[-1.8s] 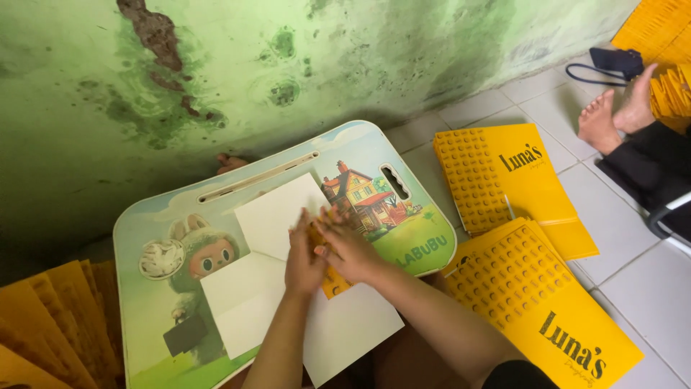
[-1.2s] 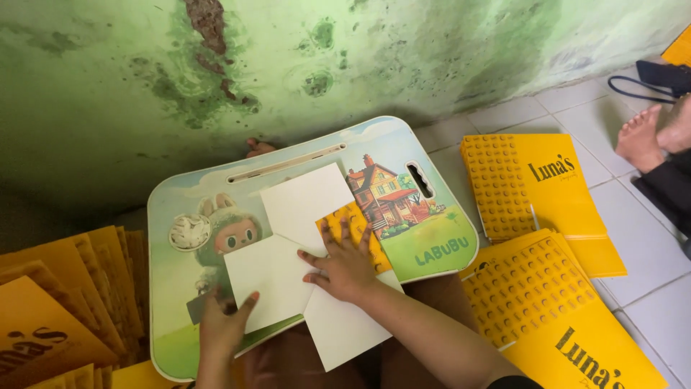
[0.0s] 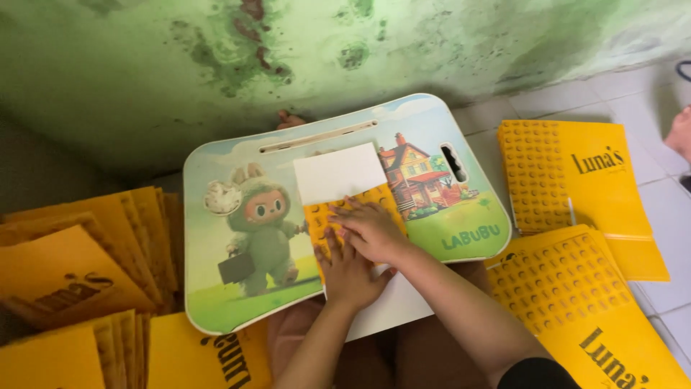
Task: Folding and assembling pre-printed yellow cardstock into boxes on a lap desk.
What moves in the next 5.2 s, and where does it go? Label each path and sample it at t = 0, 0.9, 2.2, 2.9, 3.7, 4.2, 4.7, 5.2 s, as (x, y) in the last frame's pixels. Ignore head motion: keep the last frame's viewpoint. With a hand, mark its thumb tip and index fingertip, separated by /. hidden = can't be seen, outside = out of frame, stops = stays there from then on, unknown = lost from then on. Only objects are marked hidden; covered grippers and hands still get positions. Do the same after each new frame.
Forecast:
yellow Luna's cardstock package: (356, 236) (368, 236) (363, 233) (360, 226) (361, 226) (357, 220) (357, 230) (354, 225)
left hand: (396, 273)/(363, 235) (401, 288)/(375, 253) (403, 280)/(365, 249) (346, 228)/(331, 202) (354, 236)/(331, 212) (355, 228)/(331, 207) (347, 230)/(324, 208) (329, 229)/(332, 215)
right hand: (340, 231)/(330, 219) (304, 235)/(309, 207) (342, 183)/(337, 189) (363, 237)/(357, 224) (370, 224)/(382, 185) (370, 217)/(383, 182) (369, 358)/(356, 288) (353, 252)/(355, 243)

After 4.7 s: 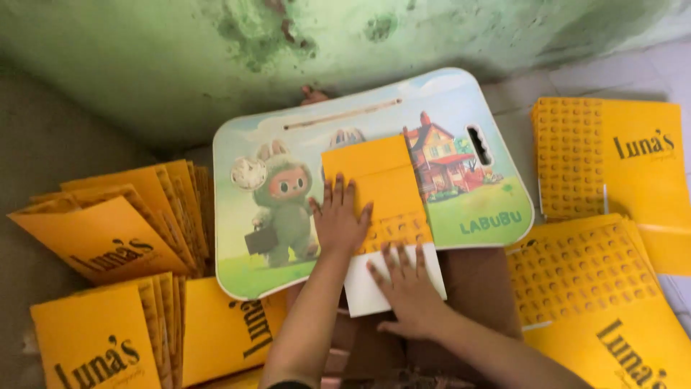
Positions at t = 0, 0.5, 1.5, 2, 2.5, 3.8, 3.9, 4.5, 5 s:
yellow Luna's cardstock package: (378, 205) (376, 201) (383, 193) (381, 189) (382, 193) (381, 194) (382, 192) (380, 191) (385, 196)
left hand: (368, 205)/(348, 182) (351, 203)/(355, 189) (398, 221)/(369, 185) (356, 206)/(346, 180) (386, 212)/(358, 185) (381, 209)/(360, 180) (378, 210)/(361, 182) (373, 201)/(352, 175) (313, 232)/(309, 221)
right hand: (381, 327)/(372, 261) (372, 227)/(375, 218) (382, 210)/(378, 188) (360, 226)/(358, 197) (390, 204)/(400, 173) (380, 199)/(387, 173) (354, 208)/(358, 181) (398, 190)/(406, 160) (364, 259)/(354, 240)

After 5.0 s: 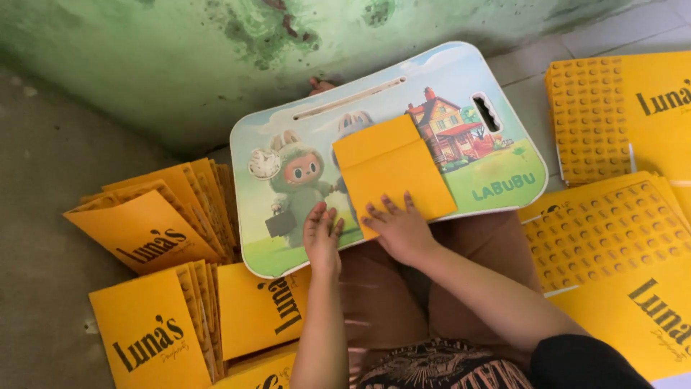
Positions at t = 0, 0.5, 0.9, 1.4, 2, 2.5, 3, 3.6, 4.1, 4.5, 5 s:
yellow Luna's cardstock package: (393, 175) (419, 172) (414, 175) (255, 260) (242, 384) (259, 382) stops
yellow Luna's cardstock package: (618, 270) (618, 270) (618, 270) (618, 270) (618, 270) (618, 270) (618, 270) (618, 270) (623, 277) (685, 271) (462, 139)
left hand: (325, 215)/(321, 206) (398, 198)/(379, 192) (397, 205)/(367, 191) (244, 311)/(222, 314) outside outside (437, 248)/(421, 220) (569, 246)/(571, 229) (563, 236)/(552, 202) (610, 233)/(637, 200) (388, 212)/(350, 179)
right hand: (376, 237)/(365, 220) (467, 193)/(503, 176) (456, 203)/(467, 185) (320, 251)/(310, 224) (274, 339)/(259, 327) (273, 333)/(257, 311) (469, 209)/(474, 194) (584, 284)/(606, 277) (615, 335)/(637, 361) (681, 337)/outside (547, 191)/(559, 168)

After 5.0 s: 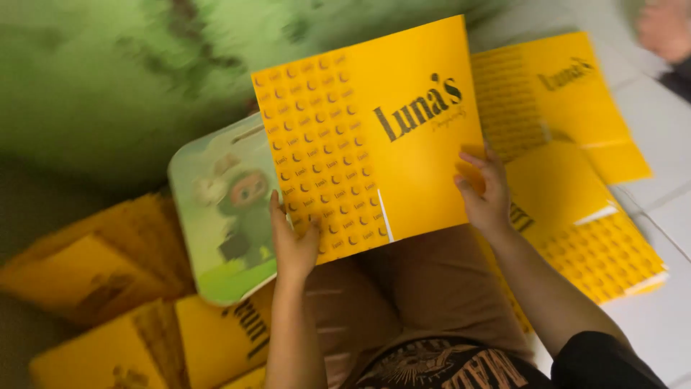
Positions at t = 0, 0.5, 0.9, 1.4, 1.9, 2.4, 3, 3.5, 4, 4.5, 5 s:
yellow Luna's cardstock package: (369, 138) (340, 185) (303, 106) (333, 187) (334, 185) (328, 183) (323, 167) (316, 147) (296, 114) (317, 156) (323, 156)
left hand: (315, 219)/(273, 193) (274, 230)/(263, 224) (226, 196)/(211, 194) (252, 229)/(258, 215) (357, 254)/(344, 218) (353, 244)/(343, 215) (331, 205)/(336, 185) (252, 178)/(258, 155) (214, 203)/(216, 183) (279, 257)/(283, 238) (334, 217)/(304, 193)
right hand: (458, 174)/(462, 151) (400, 174)/(405, 140) (408, 97)/(409, 78) (409, 147)/(394, 149) (372, 248)/(359, 208) (369, 238)/(363, 222) (338, 233)/(340, 208) (323, 207)/(312, 199) (391, 133)/(398, 94) (411, 173)/(383, 173) (388, 229)/(391, 183)

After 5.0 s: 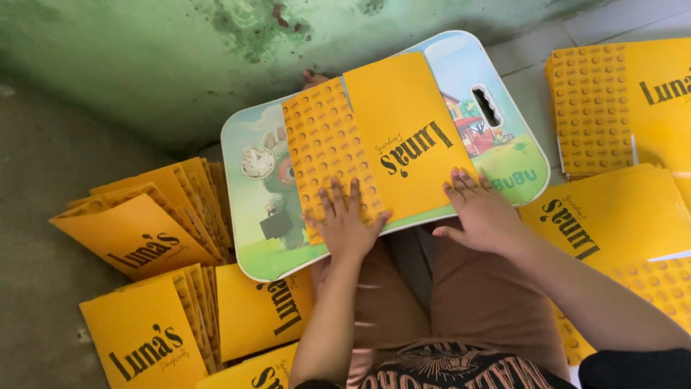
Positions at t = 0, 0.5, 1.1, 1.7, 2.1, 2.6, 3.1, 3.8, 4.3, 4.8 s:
yellow Luna's cardstock package: (378, 146) (374, 149) (370, 147) (369, 149) (371, 144) (377, 142) (374, 132) (377, 146) (384, 146) (373, 111)
left hand: (384, 213)/(354, 182) (383, 214)/(354, 186) (382, 215)/(358, 187) (379, 211)/(355, 183) (370, 223)/(323, 208) (366, 250)/(323, 223) (370, 255)/(327, 227) (366, 262)/(327, 235) (345, 235)/(319, 215) (403, 222)/(313, 176)
right hand: (438, 235)/(448, 186) (469, 218)/(471, 185) (416, 163)/(440, 130) (407, 174)/(421, 137) (430, 190)/(440, 154) (336, 242)/(333, 206) (278, 139)/(286, 111) (425, 185)/(427, 146) (450, 205)/(441, 176) (506, 91)/(518, 36)

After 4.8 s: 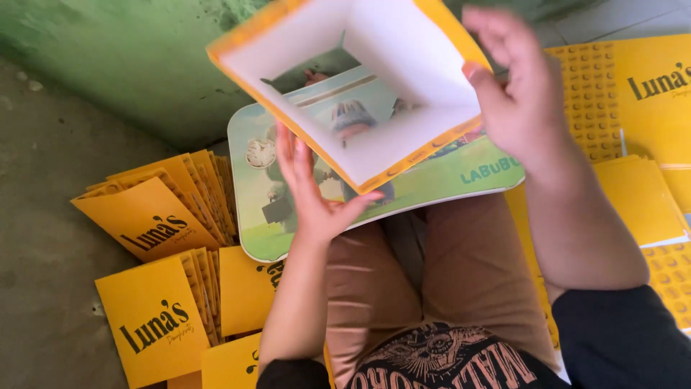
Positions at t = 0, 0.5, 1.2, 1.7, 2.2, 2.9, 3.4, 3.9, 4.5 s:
yellow Luna's cardstock package: (356, 86) (363, 106) (373, 94) (363, 94) (374, 96) (381, 88) (369, 153) (382, 163) (384, 166)
left hand: (386, 191)/(303, 140) (338, 136)/(280, 104) (354, 152)/(345, 132) (360, 140)/(352, 114) (383, 153)/(350, 110) (411, 192)/(386, 134) (320, 145)/(323, 139) (345, 155)/(346, 148) (340, 155)/(339, 153)
right hand: (472, 70)/(475, 20) (374, 103)/(416, 50) (376, 97)/(418, 56) (379, 119)/(375, 94) (377, 159)/(385, 89) (398, 186)/(380, 128) (425, 144)/(460, 74) (402, 156)/(402, 115) (415, 146)/(426, 91)

